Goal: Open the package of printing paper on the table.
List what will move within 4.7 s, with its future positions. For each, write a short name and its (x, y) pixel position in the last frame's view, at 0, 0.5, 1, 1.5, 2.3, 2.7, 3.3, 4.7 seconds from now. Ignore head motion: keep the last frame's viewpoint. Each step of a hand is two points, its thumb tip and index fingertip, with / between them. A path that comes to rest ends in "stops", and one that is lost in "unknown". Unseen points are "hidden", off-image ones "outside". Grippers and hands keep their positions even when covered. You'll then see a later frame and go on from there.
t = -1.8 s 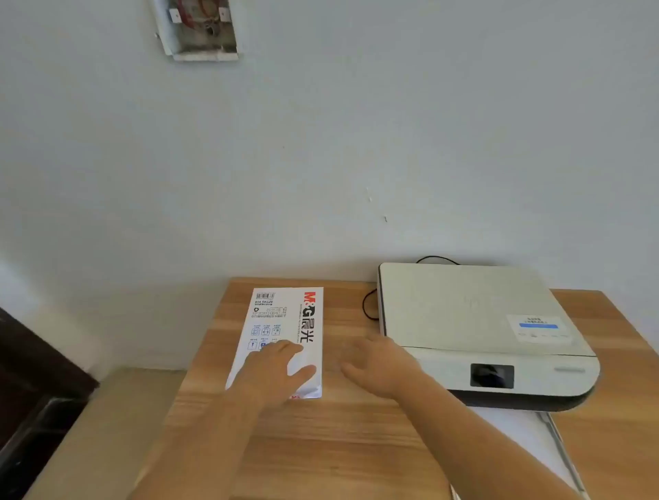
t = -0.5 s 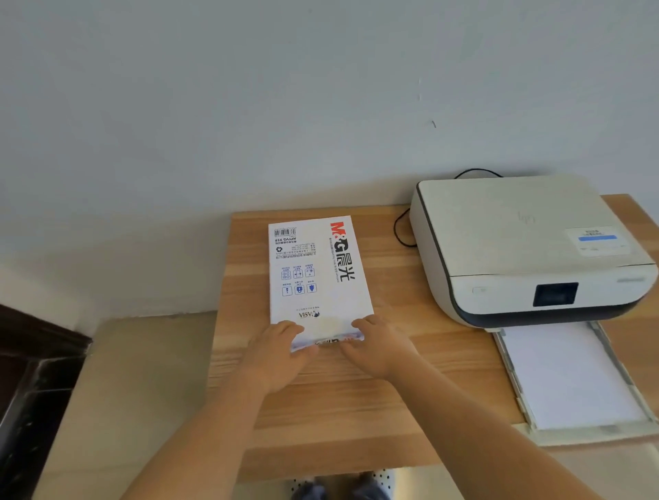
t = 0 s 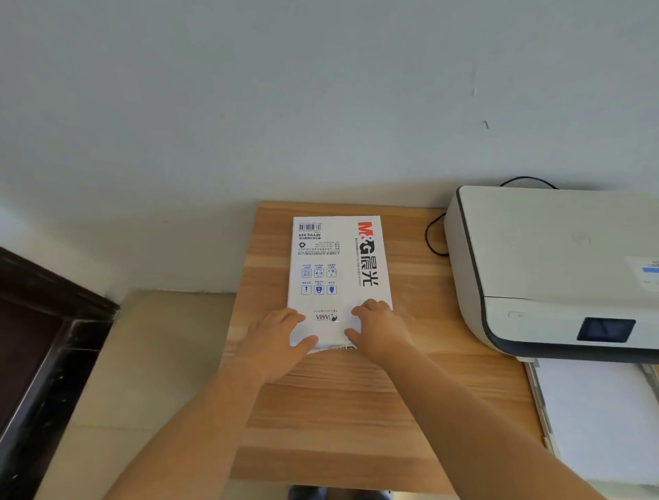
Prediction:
left hand: (314, 333)/(304, 312) (306, 327)/(296, 307) (310, 331)/(300, 309) (318, 346)/(308, 324) (326, 349)/(316, 319) (324, 350)/(316, 318) (329, 356)/(325, 320) (366, 358)/(364, 333)
right hand: (348, 326)/(354, 309) (352, 320)/(350, 318) (348, 338)/(349, 338) (346, 369)/(348, 366) (360, 375)/(375, 389) (367, 352)/(372, 325) (374, 348)/(378, 321) (384, 360)/(387, 332)

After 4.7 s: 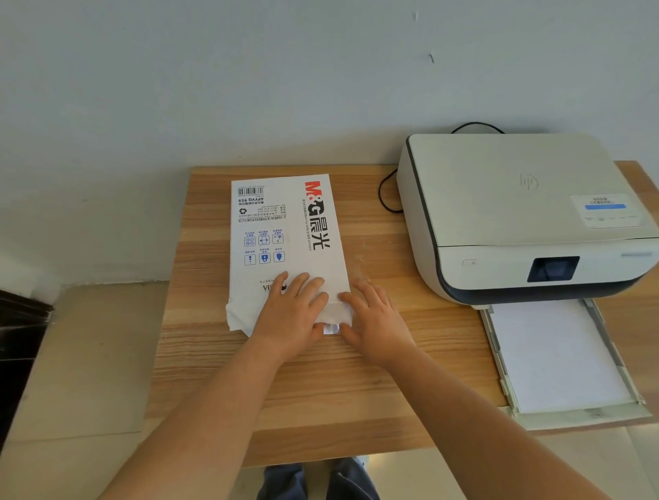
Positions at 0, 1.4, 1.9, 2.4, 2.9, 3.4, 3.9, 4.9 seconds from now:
left hand: (321, 325)/(317, 299) (290, 318)/(295, 307) (267, 314)/(271, 293) (282, 329)/(279, 314) (273, 327)/(273, 312) (271, 323)/(272, 314) (270, 320)/(270, 318) (270, 315)/(271, 319)
right hand: (339, 325)/(342, 295) (359, 326)/(362, 291) (325, 313)/(330, 284) (323, 299)/(332, 276) (320, 296)/(330, 271) stops

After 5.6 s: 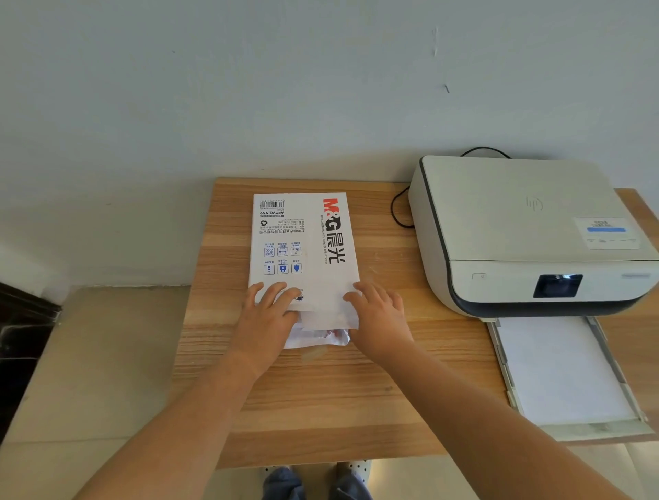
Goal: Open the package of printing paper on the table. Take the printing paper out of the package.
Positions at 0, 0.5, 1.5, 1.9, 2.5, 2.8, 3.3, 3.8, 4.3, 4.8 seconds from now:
white printing paper sheets: hidden hidden (310, 339) (303, 357) (310, 361) (309, 365) (308, 373) (309, 382) stops
left hand: (277, 326)/(286, 324) (281, 344)/(286, 341) (292, 335)/(292, 336) (293, 369)/(297, 379) (257, 344)/(245, 337) (253, 352)/(248, 346) (253, 355)/(248, 347) (254, 368)/(253, 360) (260, 365)/(260, 352) (262, 373)/(259, 357)
right hand: (350, 326)/(346, 292) (351, 333)/(354, 300) (336, 327)/(345, 298) (339, 335)/(348, 303) (361, 347)/(367, 342) (367, 351)/(363, 358) (362, 352)/(362, 350) (359, 365)/(366, 356) (363, 359)/(358, 350) (357, 371)/(355, 348)

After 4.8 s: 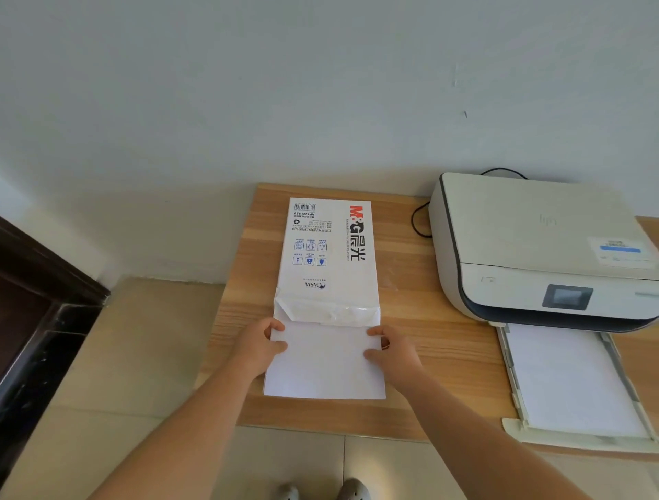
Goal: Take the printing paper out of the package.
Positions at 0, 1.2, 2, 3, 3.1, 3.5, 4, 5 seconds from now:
white printing paper sheets: (325, 360) (319, 411) (294, 421) (401, 322) (430, 331) (568, 350) (632, 324) outside
left hand: (285, 345)/(283, 331) (269, 436)/(271, 413) (227, 450)/(234, 425) (327, 346)/(330, 322) (353, 358)/(356, 333) (482, 381)/(484, 354) (545, 347)/(553, 321) (636, 331)/(649, 307)
right hand: (368, 352)/(367, 333) (368, 450)/(368, 411) (352, 467)/(357, 416) (468, 374)/(475, 325) (501, 384)/(505, 333) (652, 406)/(654, 352) outside outside

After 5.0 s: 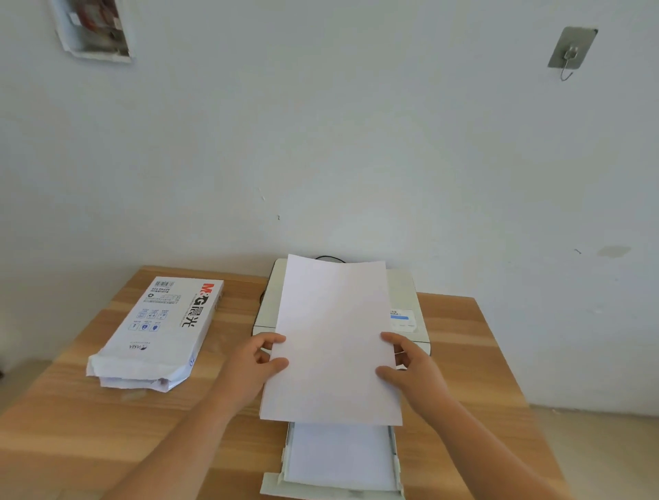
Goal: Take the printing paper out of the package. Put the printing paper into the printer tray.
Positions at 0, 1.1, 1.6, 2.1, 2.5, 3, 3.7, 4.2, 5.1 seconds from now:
white printing paper sheets: (334, 339) (352, 453) (348, 479) (346, 474) (347, 469) (345, 451) (343, 428) stops
left hand: (287, 361)/(287, 340) (298, 479)/(296, 451) outside/(297, 479) outside/(295, 492) outside/(296, 480) (302, 476)/(297, 458) (296, 438)/(296, 425) (298, 421)/(302, 407) (298, 427)/(300, 413)
right hand: (379, 370)/(380, 337) (406, 498)/(405, 451) outside/(397, 482) outside/(394, 488) outside/(394, 482) (388, 487)/(390, 456) (381, 442)/(388, 419) (384, 429)/(389, 406) (392, 436)/(384, 421)

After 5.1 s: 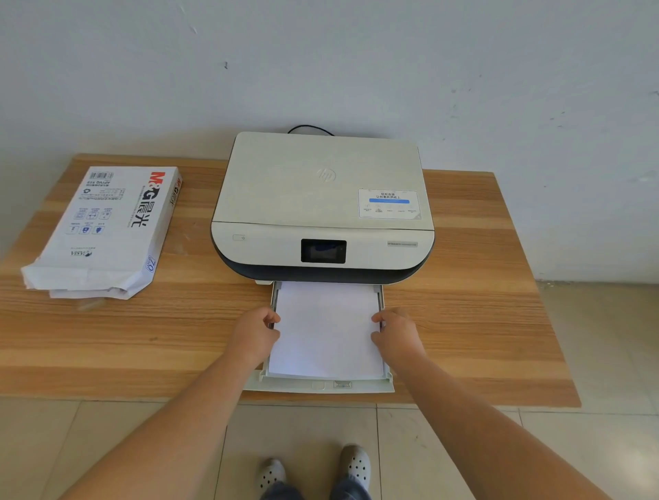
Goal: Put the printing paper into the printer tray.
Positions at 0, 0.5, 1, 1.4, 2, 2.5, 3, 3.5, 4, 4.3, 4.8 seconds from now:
left hand: (276, 330)/(278, 315) (286, 342)/(294, 324) (289, 369)/(302, 332) (289, 371)/(303, 334) (281, 373)/(297, 336) (282, 372)/(297, 333) (283, 373)/(296, 334) (282, 372)/(296, 334) (281, 372)/(295, 330) (276, 341)/(280, 309) (282, 371)/(298, 328)
right hand: (382, 333)/(374, 317) (366, 334)/(359, 313) (362, 374)/(349, 333) (363, 375)/(350, 338) (370, 377)/(357, 343) (368, 373)/(356, 335) (371, 376)/(358, 334) (371, 375)/(358, 332) (371, 370)/(360, 326) (379, 350)/(374, 316) (362, 361)/(352, 323)

